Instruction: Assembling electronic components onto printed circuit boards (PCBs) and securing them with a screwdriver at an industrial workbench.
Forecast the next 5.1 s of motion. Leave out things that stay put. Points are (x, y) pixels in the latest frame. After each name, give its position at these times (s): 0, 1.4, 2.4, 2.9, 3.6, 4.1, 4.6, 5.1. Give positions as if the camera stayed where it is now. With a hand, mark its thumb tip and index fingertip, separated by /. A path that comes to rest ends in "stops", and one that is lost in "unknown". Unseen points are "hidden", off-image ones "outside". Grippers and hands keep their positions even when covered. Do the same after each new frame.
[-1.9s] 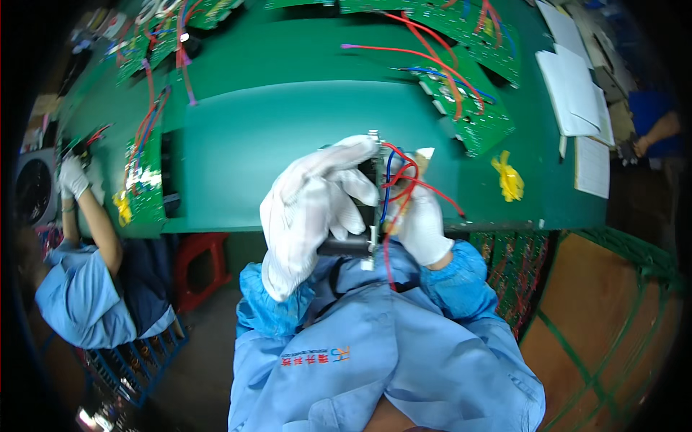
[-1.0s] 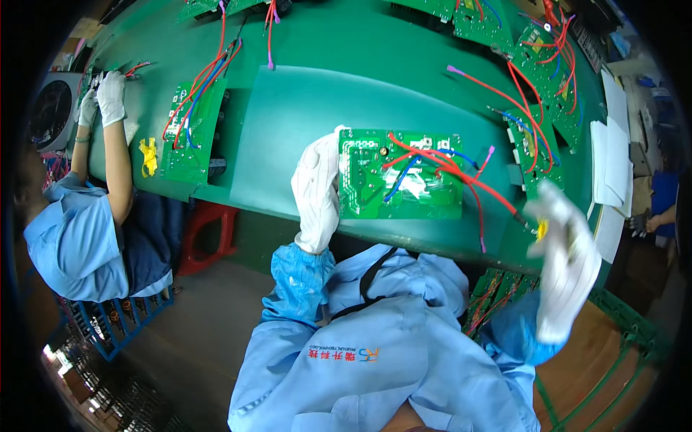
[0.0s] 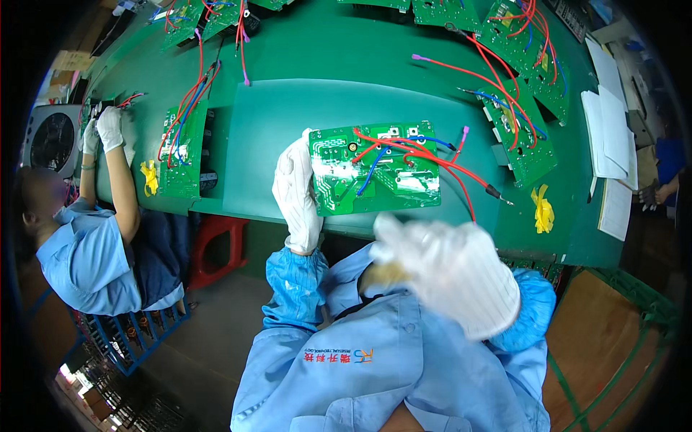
green circuit board with red and blue wires: (375, 167) (379, 168) (381, 170) (373, 163) (237, 128) (237, 157) stops
green circuit board with red and blue wires: (519, 136) (519, 136) (519, 136) (519, 136) (519, 136) (516, 142) (395, 151) (377, 165)
small blade tool with tape-wrapped handle: (384, 274) (481, 241) (537, 233) (522, 233) (513, 172) (503, 134) (394, 180) (512, 181)
strip of yellow tape: (508, 122) (508, 122) (508, 122) (508, 122) (508, 122) (497, 118) (422, 141) (406, 151)
left hand: (304, 153)/(308, 134) (387, 215)/(383, 207) (375, 226)/(340, 120) (385, 199)/(380, 120) (264, 140)/(198, 115) (277, 167)/(248, 141) (389, 207)/(365, 142) (414, 197)/(388, 125)
right hand: (392, 256)/(394, 224) (455, 218)/(444, 191) (547, 209)/(528, 181) (524, 205)/(510, 181) (556, 163)/(555, 145) (503, 140)/(506, 145) (384, 197)/(381, 168) (486, 162)/(480, 129)

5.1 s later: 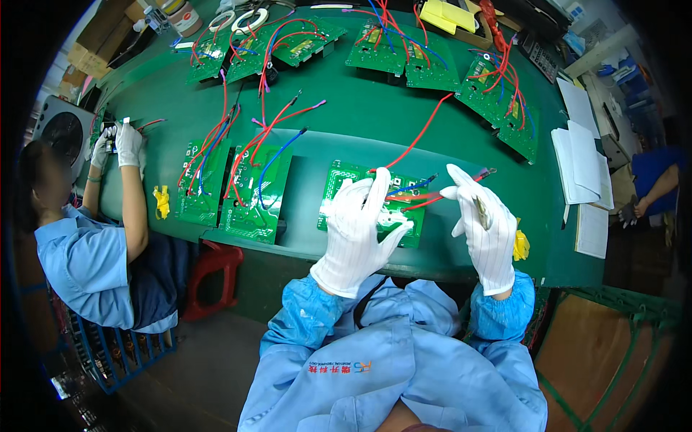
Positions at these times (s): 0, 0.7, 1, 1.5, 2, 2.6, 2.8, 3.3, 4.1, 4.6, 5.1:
green circuit board with red and blue wires: (374, 204) (374, 201) (376, 201) (374, 201) (374, 202) (375, 200) (380, 202) (379, 200) (382, 216) (385, 206) (383, 206)
small blade tool with tape-wrapped handle: (481, 212) (449, 207) (438, 206) (422, 208) (419, 207) hidden hidden hidden hidden (454, 244) (432, 240)
strip of yellow tape: (398, 194) (398, 194) (398, 194) (398, 194) (393, 193) (389, 188) (475, 166) (520, 245) hidden hidden hidden
left hand: (403, 232)/(383, 173) (405, 238)/(423, 221) (411, 236)/(427, 226) (412, 237)/(428, 227) (411, 238)/(425, 228) (410, 233)/(420, 226) (408, 238)/(426, 227) (401, 242)/(428, 226) (416, 193)/(406, 181) (404, 250)/(415, 220) (395, 237)/(410, 217)
right hand: (460, 199)/(454, 173) (449, 242)/(446, 229) (442, 216)/(440, 190) (430, 220)/(420, 189) (424, 216)/(411, 186) (434, 202)/(407, 177) (499, 193)/(492, 167) (517, 267)/(522, 249) (501, 253)/(510, 225) (445, 248)/(451, 225) (428, 247)/(428, 220)

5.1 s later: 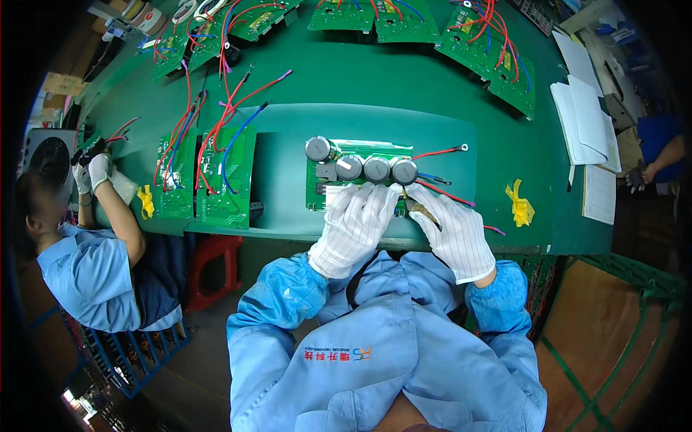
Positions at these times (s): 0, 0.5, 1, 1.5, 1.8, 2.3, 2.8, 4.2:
green circuit board with red and blue wires: (360, 177) (361, 177) (371, 176) (375, 177) (371, 177) (370, 176) (370, 174) (374, 172)
small blade tool with tape-wrapped handle: (421, 210) (410, 210) (430, 210) (450, 211) (462, 211) (421, 184) (466, 192) (418, 181)
strip of yellow tape: hidden (377, 191) (383, 189) (524, 213) hidden hidden hidden hidden
left hand: (382, 209)/(394, 186) (381, 212)/(398, 196) (391, 216)/(401, 206) (385, 203)/(377, 171) (388, 172)/(381, 147) (391, 168)/(380, 147) (386, 169)/(379, 144) (355, 186)/(313, 121)
right hand: (417, 217)/(415, 188) (420, 217)/(407, 193) (435, 209)/(414, 185) (527, 234)/(537, 215) (458, 215)/(467, 198) (433, 194)/(432, 177) (471, 198)/(472, 180) (395, 192)/(419, 142)

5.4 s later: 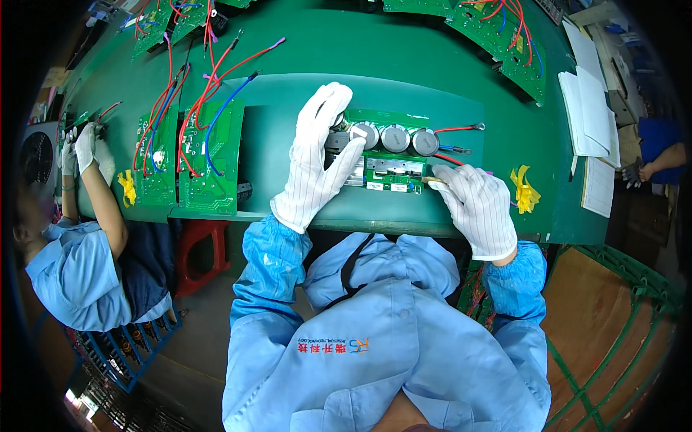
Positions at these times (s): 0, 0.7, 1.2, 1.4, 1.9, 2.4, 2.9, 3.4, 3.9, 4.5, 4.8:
small blade tool with tape-wrapped handle: (436, 181) (430, 182) (430, 186) (428, 187) (416, 184) (412, 181) (415, 183) (415, 191) (402, 189) (412, 189) (414, 189)
left hand: (360, 142)/(347, 94) (355, 144)/(353, 97) (358, 145)/(352, 100) (359, 145)/(353, 100) (361, 142)/(353, 99) (362, 141)/(354, 98) (365, 143)/(354, 98) (362, 156)/(357, 111) (358, 156)/(356, 114) (341, 136)/(345, 103) (342, 134)/(340, 101)
right hand: (439, 188)/(442, 170) (436, 190)/(438, 177) (436, 190)/(441, 181) (435, 191)/(438, 181) (434, 194)/(427, 169) (432, 195)/(428, 178) (430, 191)/(428, 177) (435, 203)/(429, 184) (427, 205)/(423, 189) (424, 198)/(425, 175) (425, 199)/(424, 176)

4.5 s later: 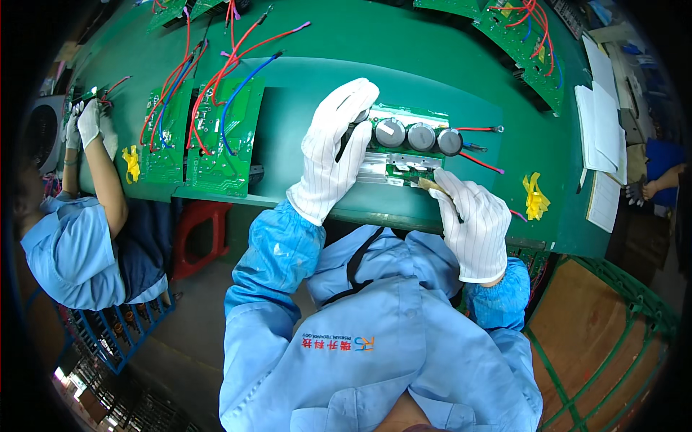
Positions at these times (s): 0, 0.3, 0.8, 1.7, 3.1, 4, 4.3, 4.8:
green circuit board with red and blue wires: (397, 147) (395, 144) (400, 139) stops
small blade tool with tape-wrapped handle: (429, 186) (431, 186) (417, 190) (405, 183) (427, 188) (399, 167) (396, 167) (415, 214)
left hand: (364, 125)/(371, 92) (364, 123)/(366, 90) (361, 109)/(362, 81) (363, 112)/(363, 82) (362, 99)/(364, 77) (362, 97)/(364, 77) (362, 97)/(364, 77) (366, 103)/(367, 78)
right hand: (440, 196)/(443, 173) (441, 197)/(442, 173) (431, 205)/(431, 177) (428, 200)/(419, 179) (446, 201)/(440, 172) (427, 180)/(420, 162) (427, 182)/(418, 165) (439, 224)/(426, 201)

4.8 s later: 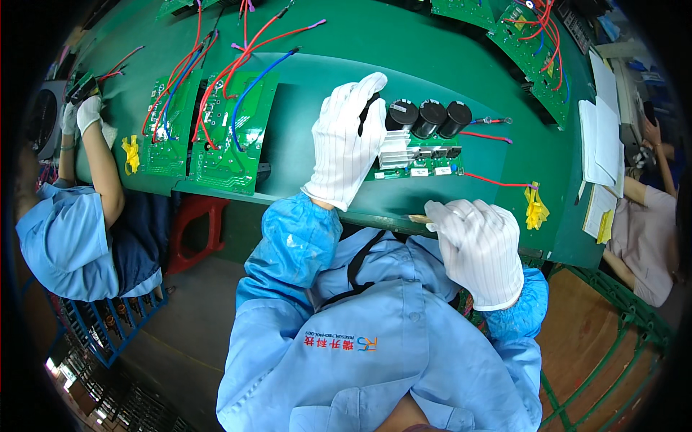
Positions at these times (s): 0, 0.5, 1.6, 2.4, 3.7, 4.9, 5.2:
green circuit board with red and blue wires: (410, 140) (406, 146) (412, 151) (410, 152) (430, 166) stops
small blade tool with tape-wrapped handle: (422, 219) (487, 214) (462, 211) (443, 192) (441, 200) (456, 192) (453, 204)
left hand: (379, 106)/(381, 81) (366, 109)/(371, 80) (363, 127)/(376, 93) (380, 122)/(387, 90) (411, 138)/(419, 101) (418, 132)/(432, 100) (425, 130)/(438, 98)
right hand: (444, 230)/(434, 208) (465, 205)/(470, 195) (454, 203)/(455, 182) (471, 217)/(462, 184) (460, 228)/(461, 215) (479, 220)/(474, 194) (481, 234)/(473, 202)

